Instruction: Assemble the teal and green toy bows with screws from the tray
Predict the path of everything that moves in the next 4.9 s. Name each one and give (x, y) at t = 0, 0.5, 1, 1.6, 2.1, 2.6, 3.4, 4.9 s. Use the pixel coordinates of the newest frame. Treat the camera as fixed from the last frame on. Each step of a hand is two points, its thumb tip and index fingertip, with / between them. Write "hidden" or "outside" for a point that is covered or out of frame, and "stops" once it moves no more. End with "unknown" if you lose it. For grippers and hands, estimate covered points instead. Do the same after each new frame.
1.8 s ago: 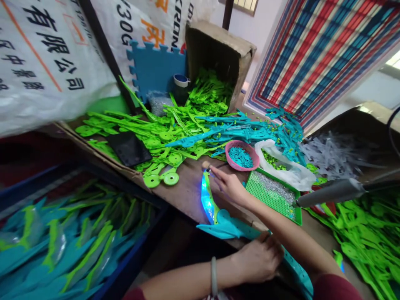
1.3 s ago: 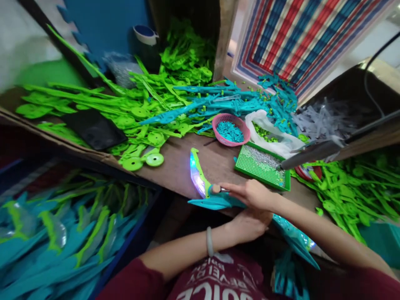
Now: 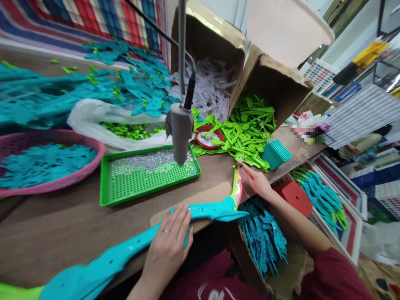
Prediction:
assembled teal and green toy bow: (153, 235) (164, 220) (127, 241) (135, 249) (138, 244) (153, 256) hidden hidden
small hammer: (244, 172) (219, 175) stops
left hand: (188, 228)/(194, 212) (192, 219)/(187, 208) (190, 221)/(186, 212) (193, 222)/(189, 210) (195, 219)/(190, 209) (185, 253)/(173, 222) unknown
right hand: (246, 175)/(241, 166) (205, 140)/(207, 141) (204, 141)/(203, 141) (208, 177)/(207, 178) (209, 211)/(207, 215) (222, 220)/(217, 205) unknown

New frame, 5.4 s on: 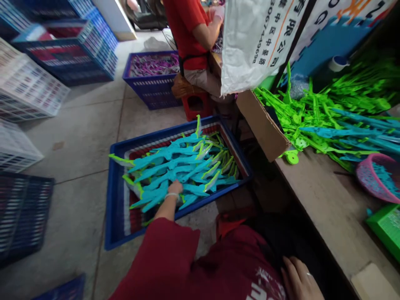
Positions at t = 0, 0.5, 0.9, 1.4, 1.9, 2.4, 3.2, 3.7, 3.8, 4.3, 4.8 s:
handful of small teal plastic pieces: hidden hidden hidden hidden (396, 159) outside outside outside outside outside (380, 131)
left hand: (188, 181)/(184, 177) (230, 178)/(236, 168) (385, 275)/outside outside (399, 147)/outside outside outside outside outside outside (373, 117)/(381, 124)
right hand: (284, 273)/(283, 259) (389, 281)/(371, 267) (395, 171)/(395, 178) (377, 181)/(378, 176) (394, 174)/(396, 173) outside outside outside outside outside (390, 176)/(387, 167)

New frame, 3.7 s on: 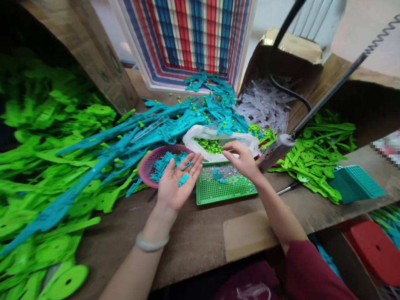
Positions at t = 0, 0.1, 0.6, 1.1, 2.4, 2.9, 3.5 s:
handful of small teal plastic pieces: (184, 178) (187, 177) (175, 167) (94, 170) hidden hidden hidden
left hand: (175, 156)/(193, 155) (179, 157)/(196, 157) (161, 163)/(178, 156) (49, 174)/(79, 167) (93, 159)/(113, 159) (93, 158)/(117, 159) (99, 157)/(120, 159)
right hand: (222, 154)/(220, 154) (225, 149)/(223, 151) (232, 144)/(229, 149) (178, 163)/(169, 160) (172, 165)/(166, 165) (168, 172)/(166, 169) (175, 164)/(171, 165)

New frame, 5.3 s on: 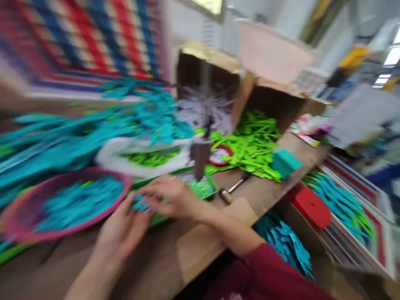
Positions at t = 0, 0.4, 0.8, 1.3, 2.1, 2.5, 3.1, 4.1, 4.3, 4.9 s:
handful of small teal plastic pieces: (140, 204) (91, 216) (97, 217) (99, 217) hidden hidden (79, 222) (83, 217) (84, 217) (76, 219)
left hand: (132, 198)/(137, 190) (81, 195)/(100, 195) (88, 195)/(110, 197) (83, 195)/(107, 198) (57, 207)/(126, 207) (13, 230)/(109, 217) (53, 202)/(90, 203) (58, 202)/(86, 201) (61, 202)/(88, 200) (51, 201)/(80, 201)
right hand: (140, 203)/(136, 204) (169, 190)/(162, 191) (161, 192)/(158, 193) (165, 181)/(158, 182) unknown

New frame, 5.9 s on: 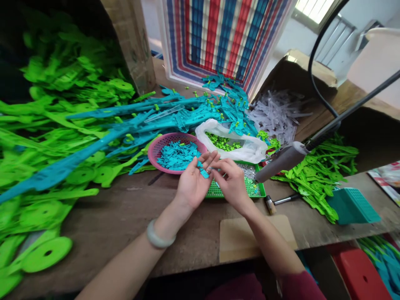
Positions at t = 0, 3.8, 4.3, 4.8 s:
handful of small teal plastic pieces: (203, 171) hidden (215, 168) (215, 168)
teal bow half shell: hidden (331, 253) (241, 257) hidden
left hand: (197, 157)/(208, 154) outside/(335, 281) (308, 209)/(316, 223) (130, 195)/(121, 185)
right hand: (215, 169)/(210, 170) outside outside unknown

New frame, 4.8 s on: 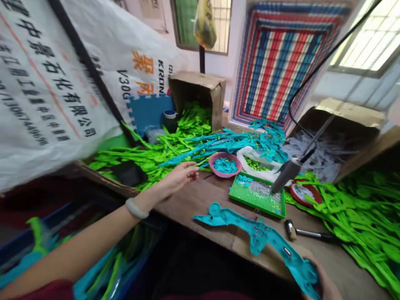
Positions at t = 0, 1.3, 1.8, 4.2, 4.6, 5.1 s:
thin wire with LEDs: hidden (238, 243) (224, 255) hidden (229, 211) (233, 203)
green bow limb piece: hidden hidden hidden (223, 193) (219, 191) (227, 183)
left hand: (202, 169)/(199, 165) (246, 222)/(250, 224) (229, 227)/(236, 222) (219, 186)/(230, 190) (224, 200)/(226, 200) (234, 204)/(234, 202)

